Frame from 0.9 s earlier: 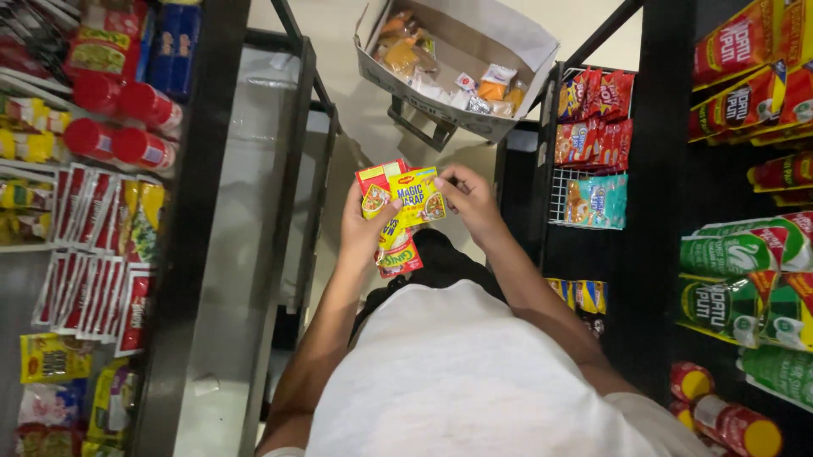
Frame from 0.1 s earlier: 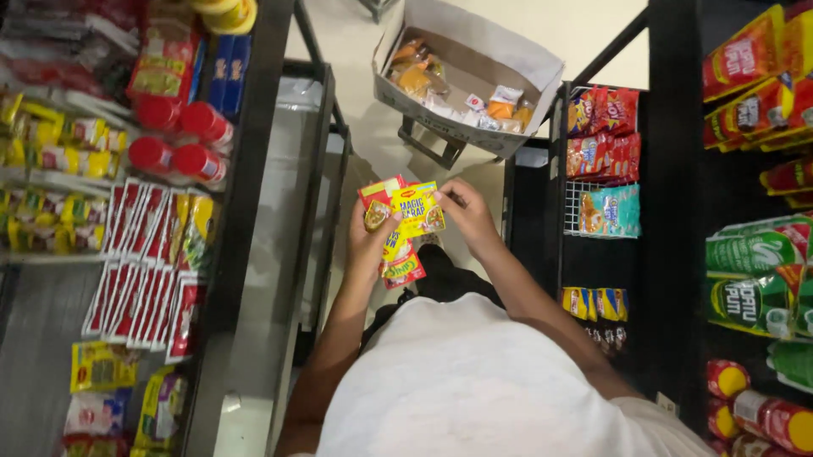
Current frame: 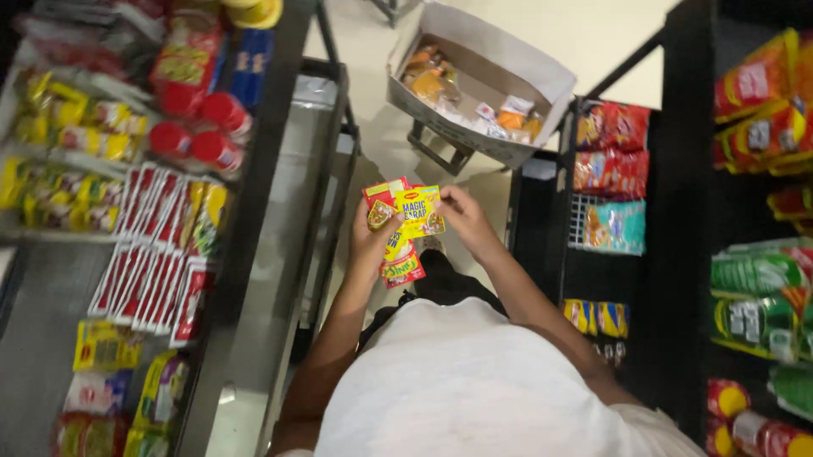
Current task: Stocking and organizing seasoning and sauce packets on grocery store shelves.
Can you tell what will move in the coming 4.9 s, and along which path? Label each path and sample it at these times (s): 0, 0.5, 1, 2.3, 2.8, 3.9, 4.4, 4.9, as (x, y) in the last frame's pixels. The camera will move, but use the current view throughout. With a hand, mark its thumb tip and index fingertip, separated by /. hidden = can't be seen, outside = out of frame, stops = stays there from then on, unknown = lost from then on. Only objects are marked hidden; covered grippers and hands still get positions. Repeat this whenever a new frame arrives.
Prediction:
bunch of yellow and red seasoning packets: (401, 226) (363, 301) (349, 340) (315, 338) (341, 319) (402, 351) (367, 398) (361, 447)
left hand: (400, 215)/(385, 192) (360, 292)/(344, 279) (347, 335)/(333, 319) (312, 331)/(293, 312) (342, 315)/(324, 292) (403, 347)/(380, 322) (368, 399)/(348, 368) (362, 449)/(351, 414)
right hand: (437, 203)/(437, 203) (387, 286)/(386, 285) (373, 318)/(376, 318) (340, 318)/(335, 311) (372, 298)/(374, 292) (423, 333)/(425, 303) (400, 380)/(403, 377) (400, 432)/(405, 429)

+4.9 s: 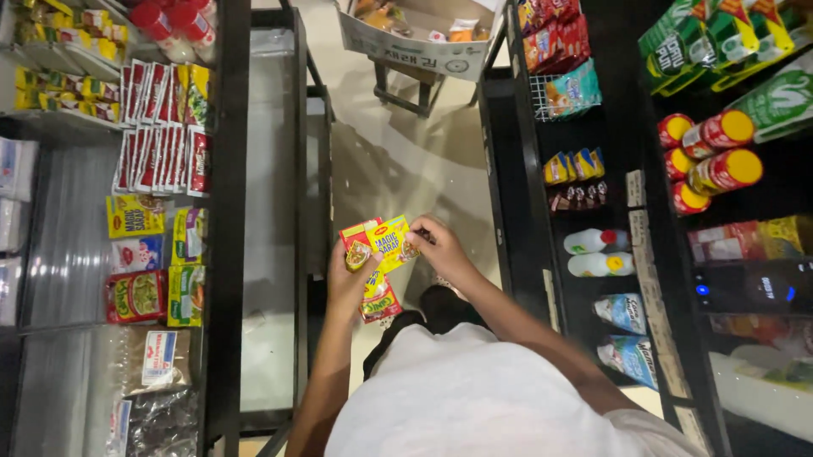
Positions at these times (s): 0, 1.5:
left hand: (378, 255)/(362, 234) (381, 238)/(365, 215)

